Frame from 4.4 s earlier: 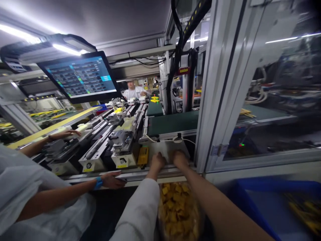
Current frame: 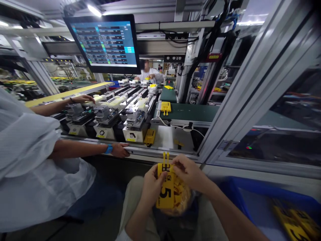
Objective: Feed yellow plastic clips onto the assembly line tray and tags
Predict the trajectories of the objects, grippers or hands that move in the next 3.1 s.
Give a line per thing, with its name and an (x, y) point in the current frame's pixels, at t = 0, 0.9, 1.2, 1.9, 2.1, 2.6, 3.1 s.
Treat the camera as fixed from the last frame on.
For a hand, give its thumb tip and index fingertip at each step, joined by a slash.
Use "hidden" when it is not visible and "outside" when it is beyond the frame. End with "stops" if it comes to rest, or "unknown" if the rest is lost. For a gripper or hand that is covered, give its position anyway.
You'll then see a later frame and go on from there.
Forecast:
yellow number 5 tag: (166, 185) (168, 174) (167, 159) (158, 129) (163, 131) stops
yellow number 5 tag: (166, 107) (166, 107) (166, 107) (166, 107) (166, 107) (183, 124) (174, 165)
left hand: (168, 172)/(166, 167) (167, 167)/(166, 165) (165, 159)/(166, 161) (153, 138)/(155, 139) (178, 116)/(174, 113) (185, 126)/(186, 121) (181, 152)/(177, 148)
right hand: (174, 166)/(170, 165) (170, 163)/(165, 163) (170, 160)/(166, 159) (177, 142)/(177, 141) (177, 142)/(177, 139) (184, 136)/(180, 133) (182, 148)/(178, 148)

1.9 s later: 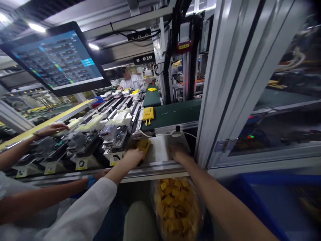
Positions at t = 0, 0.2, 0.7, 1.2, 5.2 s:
yellow number 5 tag: (148, 114) (148, 114) (170, 133) (168, 192) (140, 153)
left hand: (140, 157)/(143, 157) (161, 126)/(156, 123) (168, 140)/(168, 133) (168, 179)/(165, 170) unknown
right hand: (171, 152)/(171, 151) (170, 152)/(170, 149) (176, 144)/(172, 142) (169, 173)/(164, 174) unknown

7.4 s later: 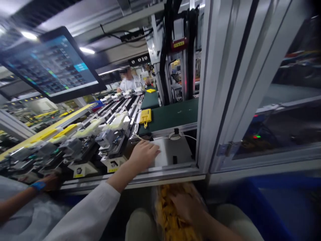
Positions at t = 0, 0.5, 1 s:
yellow number 5 tag: (142, 165) (138, 158) (138, 158)
yellow number 5 tag: (145, 116) (159, 124) (176, 202)
small yellow plastic clip: hidden (173, 199) (188, 181)
left hand: (155, 150)/(152, 150) (161, 136)/(165, 127) (164, 191)/(166, 184)
right hand: (177, 197)/(167, 192) (176, 200)/(170, 193) (193, 183)/(188, 184)

